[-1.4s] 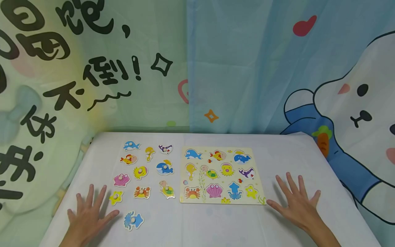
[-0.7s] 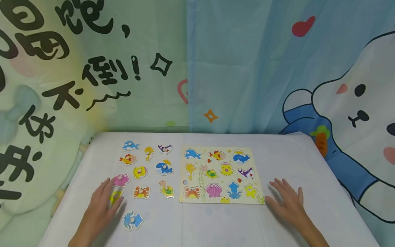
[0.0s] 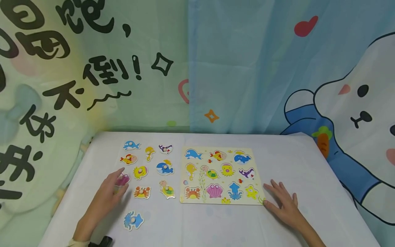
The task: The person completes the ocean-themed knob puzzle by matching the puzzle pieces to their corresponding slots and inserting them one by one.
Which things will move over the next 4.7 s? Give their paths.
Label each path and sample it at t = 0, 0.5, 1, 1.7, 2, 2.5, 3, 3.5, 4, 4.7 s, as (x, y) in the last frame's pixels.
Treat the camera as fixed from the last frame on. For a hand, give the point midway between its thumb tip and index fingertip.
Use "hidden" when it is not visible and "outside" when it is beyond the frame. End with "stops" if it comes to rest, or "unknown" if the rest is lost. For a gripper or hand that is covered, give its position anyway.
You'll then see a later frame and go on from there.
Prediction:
light blue dolphin puzzle piece: (131, 145) (131, 145) (131, 145) (133, 146) (133, 145) (133, 145) (134, 145) (139, 140) (159, 141) (193, 153)
left hand: (137, 175) (136, 165) (138, 148) (143, 144) (142, 144) (142, 144) (142, 143) (147, 139) (167, 140) (198, 150)

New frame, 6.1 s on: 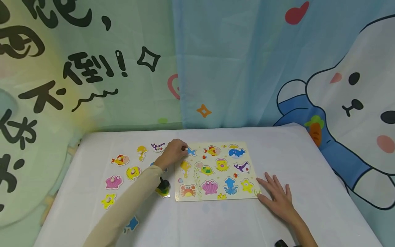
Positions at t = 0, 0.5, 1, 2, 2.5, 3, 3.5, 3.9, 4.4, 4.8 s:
left hand: (196, 150) (197, 150) (201, 151) (186, 168) (169, 180) (162, 203) (143, 216) (142, 222) (140, 220) (147, 215)

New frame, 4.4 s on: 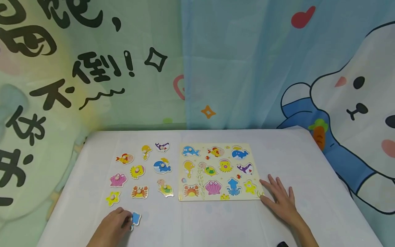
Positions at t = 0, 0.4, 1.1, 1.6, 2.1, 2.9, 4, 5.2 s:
blue squid puzzle piece: (134, 220) (140, 216) (181, 213) (200, 209) (227, 191) (235, 188) stops
left hand: (144, 218) (151, 214) (190, 209) (207, 202) (233, 186) (243, 182) (245, 174) (204, 186)

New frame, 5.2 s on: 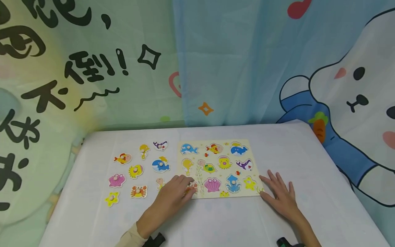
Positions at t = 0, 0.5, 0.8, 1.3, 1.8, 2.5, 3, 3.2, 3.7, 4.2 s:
orange crab puzzle piece: (139, 192) (139, 192) (139, 192) (139, 192) (139, 192) (139, 192) (141, 193) (141, 192) (142, 190) (164, 192)
left hand: (203, 184) (176, 207) (168, 212) (163, 211) (162, 191) (152, 178) (151, 191) (151, 190) (152, 188) (173, 189)

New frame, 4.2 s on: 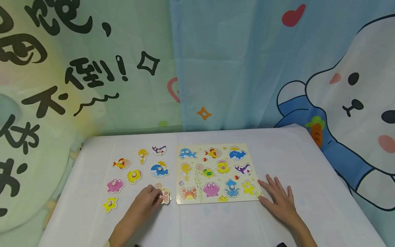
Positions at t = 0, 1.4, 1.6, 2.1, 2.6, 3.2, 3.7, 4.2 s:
orange crab puzzle piece: (163, 196) (192, 193) stops
left hand: (172, 194) (199, 190) (199, 191) (194, 191) (188, 193) (160, 188) (147, 184) (149, 176)

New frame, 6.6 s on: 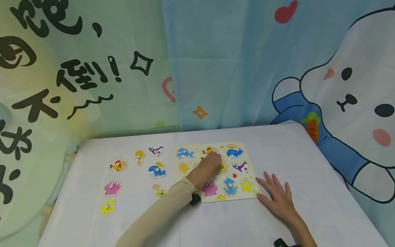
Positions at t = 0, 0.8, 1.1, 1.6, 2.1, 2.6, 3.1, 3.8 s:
left hand: (228, 163) (229, 162) (230, 160) (224, 155) (213, 155) (182, 169) (172, 185) (172, 188)

